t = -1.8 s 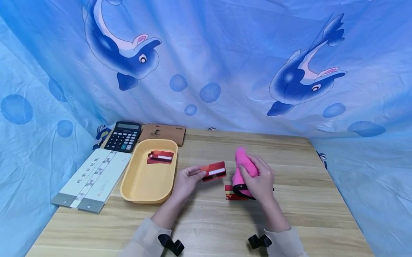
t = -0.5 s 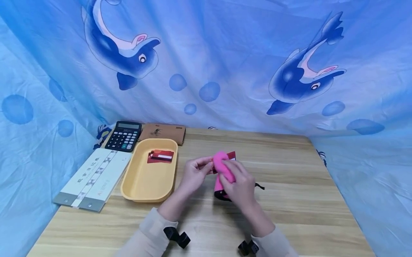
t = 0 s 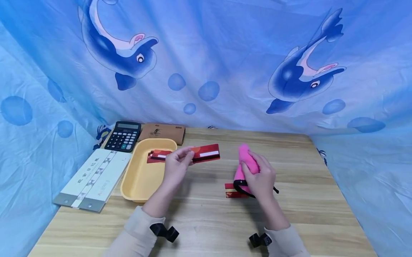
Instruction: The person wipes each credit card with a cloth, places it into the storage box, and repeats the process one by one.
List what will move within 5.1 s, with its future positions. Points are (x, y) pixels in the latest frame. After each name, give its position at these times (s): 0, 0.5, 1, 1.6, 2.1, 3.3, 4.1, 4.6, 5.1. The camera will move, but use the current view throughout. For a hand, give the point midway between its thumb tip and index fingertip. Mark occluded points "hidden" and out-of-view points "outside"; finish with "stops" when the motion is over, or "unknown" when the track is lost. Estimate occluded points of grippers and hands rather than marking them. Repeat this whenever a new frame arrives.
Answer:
pink cloth with black trim: (245, 168) (251, 169) (253, 170) (253, 171) (253, 172) (259, 173) stops
red credit card: (205, 153) (173, 141) (161, 147) (162, 154) stops
red credit card: (234, 191) (234, 191) (234, 191) (234, 191) (234, 191) (234, 191) (232, 186) (226, 182) (225, 174)
left hand: (190, 150) (159, 142) (147, 147) (149, 153) (150, 150) (219, 180) (227, 185) (220, 184) (216, 175)
right hand: (243, 158) (249, 159) (252, 160) (252, 161) (252, 162) (258, 163) (262, 164) (260, 164) (259, 164)

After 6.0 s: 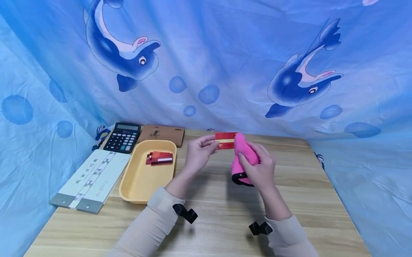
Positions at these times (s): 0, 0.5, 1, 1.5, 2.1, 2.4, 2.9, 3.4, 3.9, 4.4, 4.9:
pink cloth with black trim: (243, 157) (225, 151) (224, 154) (238, 150) (234, 156) (243, 156) (247, 156) (247, 156) (247, 157) (238, 159) (223, 160)
red credit card: (227, 141) (237, 136) (237, 138) (227, 143) (218, 143) (208, 141) (205, 139) (198, 142) (197, 140) (215, 145) (234, 146)
left hand: (215, 140) (218, 141) (217, 144) (216, 145) (207, 145) (206, 143) (206, 144) (195, 138) (193, 138) (207, 147) (217, 153)
right hand: (240, 148) (222, 144) (221, 148) (234, 144) (230, 150) (240, 148) (246, 148) (246, 149) (245, 149) (235, 152) (220, 153)

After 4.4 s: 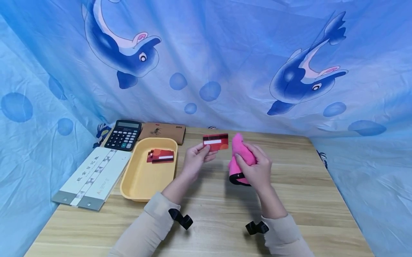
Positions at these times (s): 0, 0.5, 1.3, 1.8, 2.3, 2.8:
pink cloth with black trim: (239, 156) (224, 158) (226, 156) (243, 158) (253, 159) (257, 161)
red credit card: (216, 142) (235, 143) (225, 147) (205, 147) (180, 140) (161, 147)
left hand: (208, 144) (218, 151) (214, 150) (194, 147) (168, 143) (147, 147)
right hand: (237, 149) (221, 151) (223, 151) (240, 150) (251, 151) (255, 152)

